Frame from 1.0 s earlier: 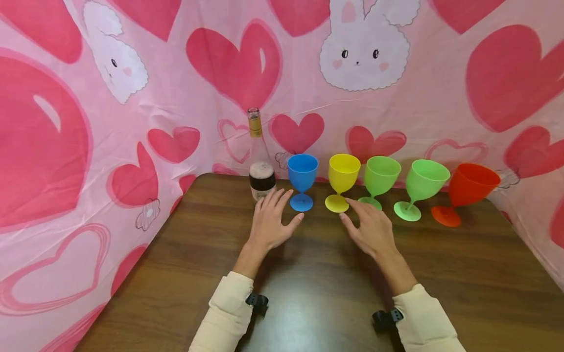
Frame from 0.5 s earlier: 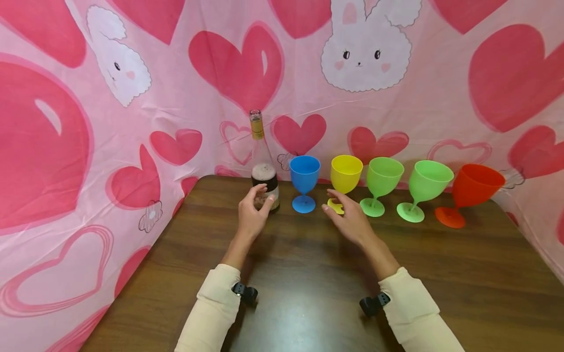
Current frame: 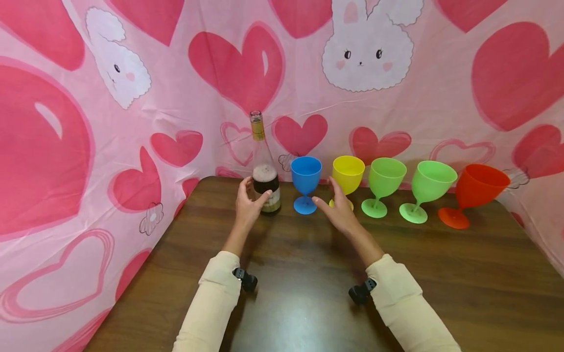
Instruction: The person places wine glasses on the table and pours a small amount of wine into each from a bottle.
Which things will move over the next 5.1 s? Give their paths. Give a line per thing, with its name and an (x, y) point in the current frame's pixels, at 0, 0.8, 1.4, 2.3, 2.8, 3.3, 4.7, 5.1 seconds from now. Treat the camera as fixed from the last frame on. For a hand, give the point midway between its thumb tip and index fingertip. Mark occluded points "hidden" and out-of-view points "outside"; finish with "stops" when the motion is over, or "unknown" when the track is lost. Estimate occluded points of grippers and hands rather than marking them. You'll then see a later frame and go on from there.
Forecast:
clear glass wine bottle: (264, 170) (263, 168) (263, 168) (262, 170) (255, 172) (254, 174) (271, 185) (270, 189)
blue plastic goblet: (306, 182) (306, 181) (305, 181) (305, 180) (306, 186) (321, 199) (344, 206) (344, 206)
left hand: (259, 184) (265, 179) (263, 177) (270, 182) (261, 185) (256, 187) (262, 195) (258, 197)
right hand: (324, 187) (314, 173) (305, 170) (304, 171) (306, 175) (322, 189) (344, 199) (343, 198)

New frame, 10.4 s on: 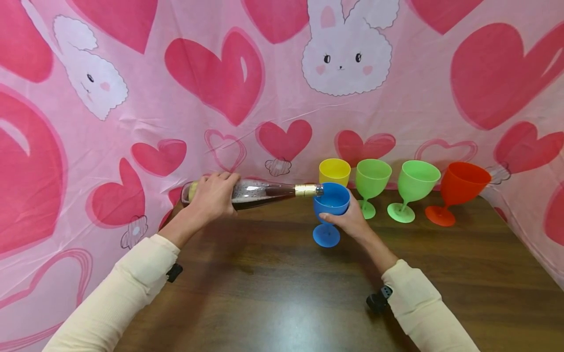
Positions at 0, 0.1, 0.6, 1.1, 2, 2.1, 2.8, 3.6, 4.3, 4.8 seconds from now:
clear glass wine bottle: (246, 193) (246, 193) (246, 193) (245, 192) (245, 192) (244, 192) (244, 193) (251, 198) (261, 195) (255, 191)
left hand: (236, 198) (236, 197) (235, 198) (235, 196) (235, 196) (234, 196) (234, 197) (239, 204) (252, 207) (253, 205)

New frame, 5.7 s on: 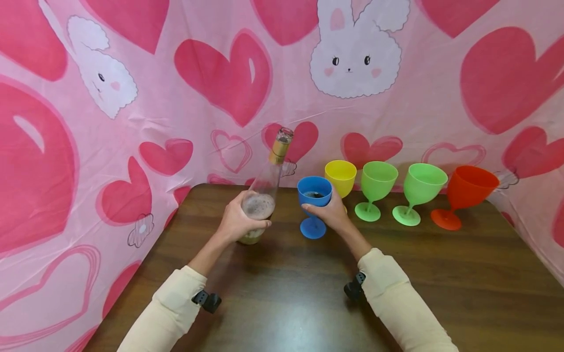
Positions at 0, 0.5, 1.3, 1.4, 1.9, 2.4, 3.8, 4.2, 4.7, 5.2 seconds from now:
blue plastic goblet: (314, 202) (306, 197) (301, 188) stops
yellow plastic goblet: (341, 181) (341, 181) (341, 181) (341, 181) (341, 181) (341, 181) (341, 181) (334, 188) (335, 190) (334, 197)
right hand: (312, 193) (305, 186) (301, 178) (301, 178) (306, 176) (311, 184) (342, 180) (342, 172) (337, 175) (336, 181)

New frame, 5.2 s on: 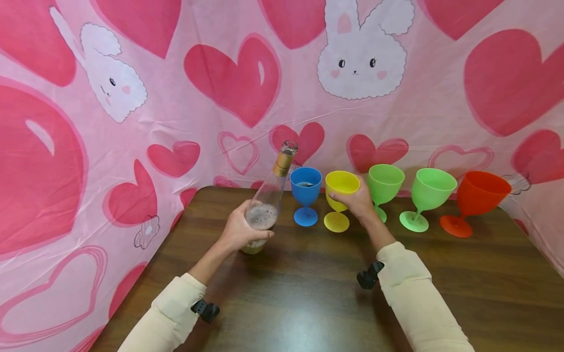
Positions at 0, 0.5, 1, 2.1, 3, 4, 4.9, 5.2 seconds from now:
clear glass wine bottle: (266, 204) (269, 206) (271, 208) (275, 214) (271, 212) (268, 208) stops
yellow plastic goblet: (340, 197) (343, 207) (344, 215) stops
right hand: (342, 184) (343, 195) (343, 204) stops

